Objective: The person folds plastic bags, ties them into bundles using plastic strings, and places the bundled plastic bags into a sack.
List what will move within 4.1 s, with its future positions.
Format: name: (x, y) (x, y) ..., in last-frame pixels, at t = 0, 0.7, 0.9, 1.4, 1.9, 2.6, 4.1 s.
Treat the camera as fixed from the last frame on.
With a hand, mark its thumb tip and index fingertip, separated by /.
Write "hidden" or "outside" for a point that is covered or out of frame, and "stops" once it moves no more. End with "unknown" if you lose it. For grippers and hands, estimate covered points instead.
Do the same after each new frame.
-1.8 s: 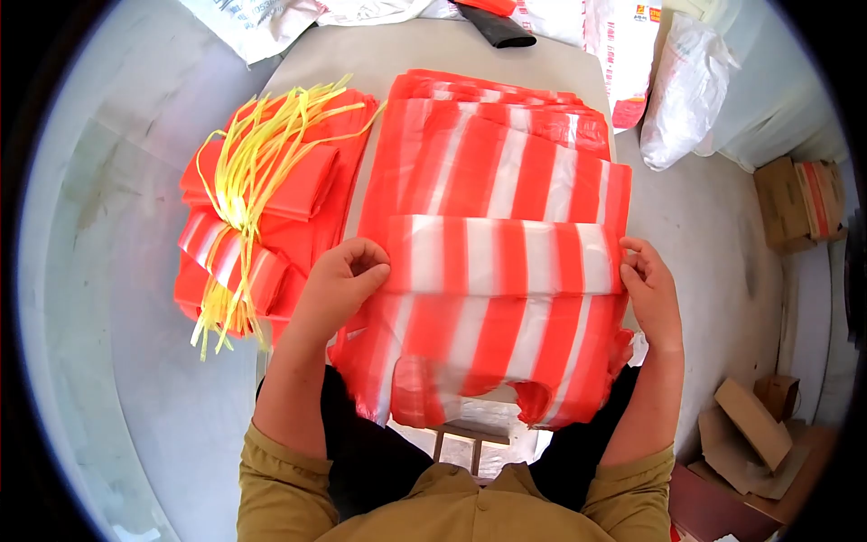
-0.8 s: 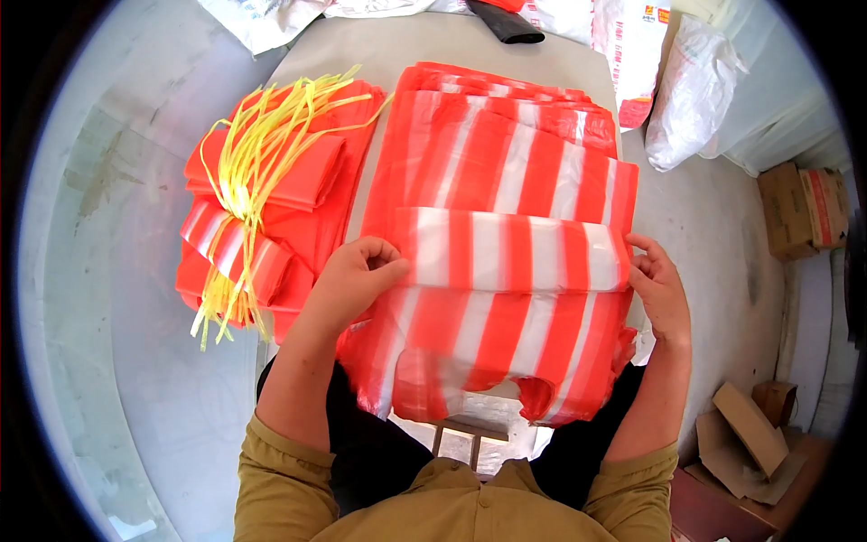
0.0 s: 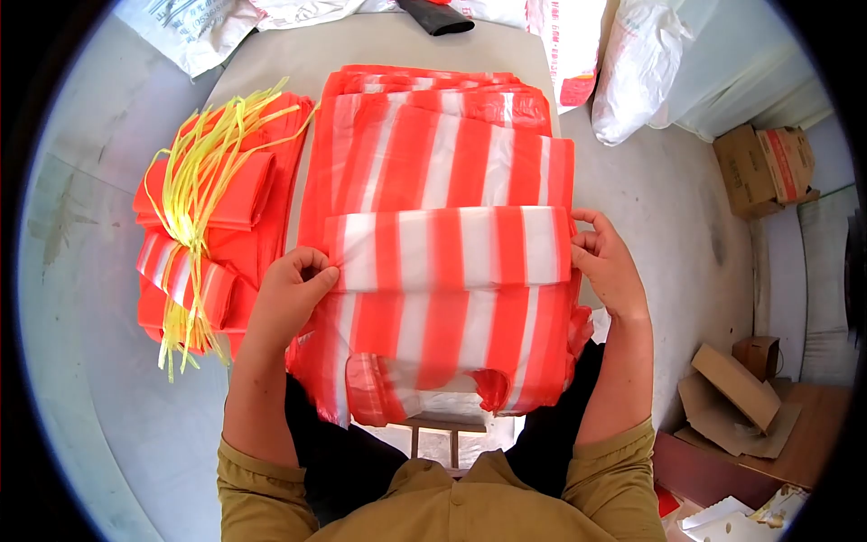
folded red and white striped plastic bag: (448, 248) (449, 250) (449, 250) (447, 249) (452, 245) (464, 240) (445, 276)
left hand: (333, 270)/(329, 274) (333, 267)/(323, 266) (339, 264)/(331, 253) (431, 293)/(432, 226) (403, 285)/(402, 217) (411, 259)/(427, 226) (431, 260)/(435, 239)
right hand: (574, 249)/(570, 217) (571, 249)/(570, 223) (573, 247)/(573, 223) (454, 299)/(456, 234) (498, 283)/(499, 225) (541, 253)/(539, 214) (468, 289)/(466, 221)

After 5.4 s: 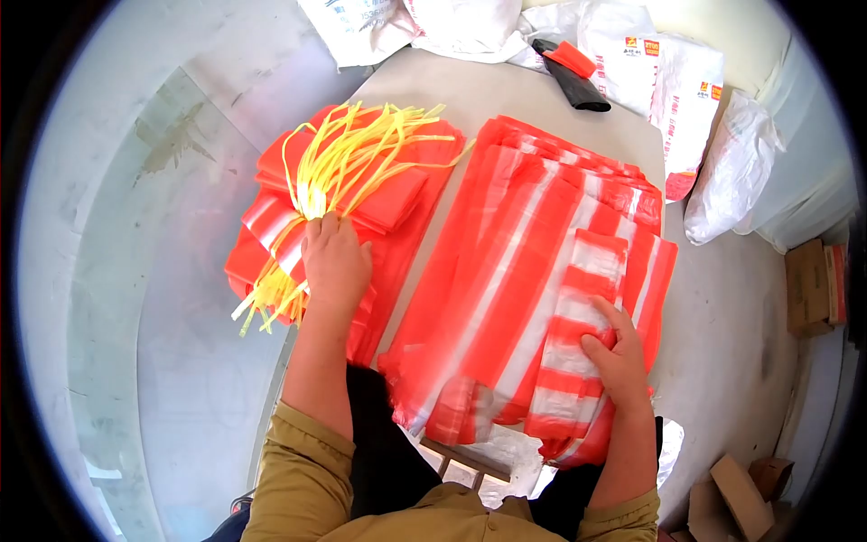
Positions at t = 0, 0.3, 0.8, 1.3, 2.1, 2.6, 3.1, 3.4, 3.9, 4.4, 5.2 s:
folded red and white striped plastic bag: (578, 332) (590, 330) (604, 336) (607, 335) (609, 344) (606, 342) (616, 346) stops
yellow plastic string: hidden hidden (565, 272) (560, 255) (511, 306) (605, 367) (569, 323) (566, 351) (555, 317) (559, 314) (556, 322)
left hand: (366, 247)/(347, 226) (393, 237)/(378, 216) (558, 314)/(574, 309) (565, 336)/(565, 311) (566, 349)/(560, 311) (558, 340)/(559, 318) (528, 311)/(528, 304) (534, 333)/(543, 328) (551, 332)/(555, 326) (555, 317)/(555, 316) (556, 323)/(554, 322)
right hand: (586, 339)/(593, 302) (601, 333)/(606, 298) (604, 327)/(611, 290) (587, 346)/(601, 303) (613, 358)/(612, 347) (609, 364)/(602, 353) (610, 340)/(608, 331) (603, 335)/(603, 316) (584, 332)/(586, 319) (578, 338)/(583, 323) (569, 342)/(574, 325)

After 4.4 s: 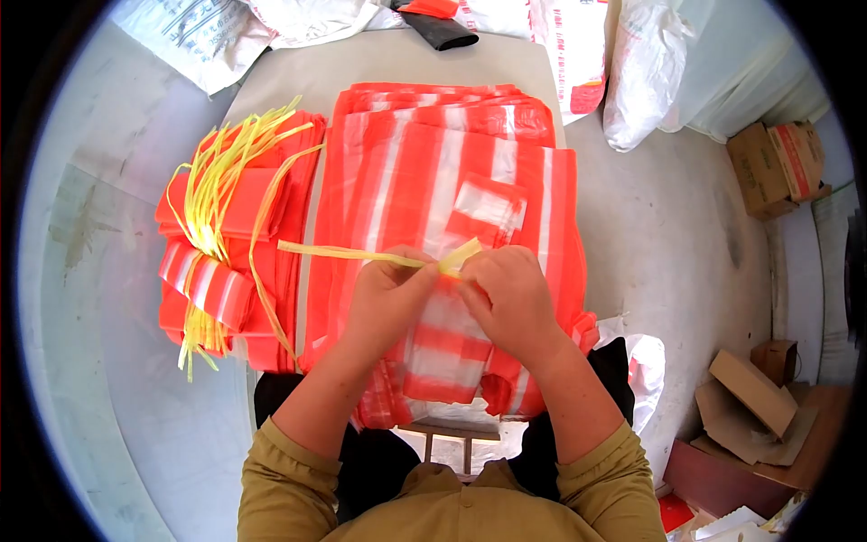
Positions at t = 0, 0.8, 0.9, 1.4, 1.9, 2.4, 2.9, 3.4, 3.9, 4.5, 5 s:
yellow plastic string: (436, 264) (437, 274) (435, 276) (447, 276) (450, 291) (430, 310) (487, 295) (454, 266) (461, 269) (456, 272) (453, 282)
left hand: (435, 268)/(437, 268) (438, 275)/(437, 274) (433, 275)/(429, 273) (415, 273)/(404, 277) (427, 282)/(416, 285) (452, 305)/(446, 298) (440, 294)/(448, 276) (444, 290)/(441, 285) stops
right hand: (464, 285)/(463, 266) (459, 291)/(456, 272) (459, 290)/(454, 266) (481, 279)/(479, 263) (452, 301)/(470, 308) (454, 299)/(451, 293) (457, 291)/(454, 291) (459, 293)/(443, 267) (465, 289)/(455, 271) stops

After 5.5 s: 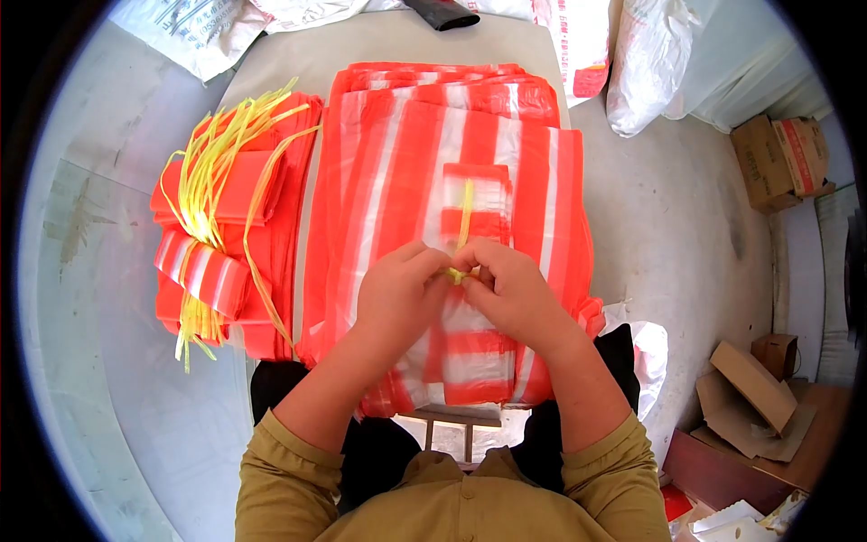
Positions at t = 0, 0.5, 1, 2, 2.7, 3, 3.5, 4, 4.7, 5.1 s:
folded red and white striped plastic bag: (477, 233) (477, 233) (477, 233) (470, 278) (491, 269) (502, 266) (536, 259) (724, 376) (610, 390) (607, 391)
yellow plastic string: (457, 271) (453, 268) (456, 269) (456, 250) (478, 256) (496, 238) (531, 223) (730, 366) (608, 387) (606, 387)
left hand: (444, 276)/(445, 269) (445, 279)/(443, 272) (429, 266)/(429, 263) (442, 279)/(442, 255) (474, 298)/(465, 258) (491, 315)/(491, 274) (468, 293)/(454, 241) (458, 284)/(463, 230) (452, 270)/(457, 224) (455, 271)/(458, 224)
right hand: (468, 283)/(457, 264) (465, 283)/(466, 266) (473, 284)/(475, 257) (513, 269)/(510, 216) (515, 256)/(542, 196) (530, 243)/(556, 189) (550, 263)/(554, 216) (724, 389)/(743, 361) (609, 405)/(620, 385) (608, 406)/(614, 397)

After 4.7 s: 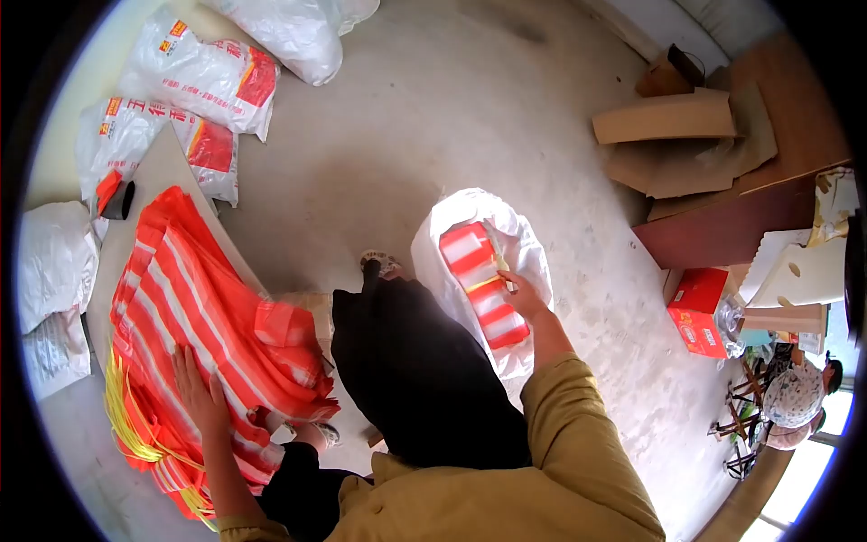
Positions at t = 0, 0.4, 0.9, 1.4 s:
right hand: (503, 295)/(495, 269) (508, 294)/(507, 280) (505, 290)/(508, 270) (476, 300)/(472, 278)

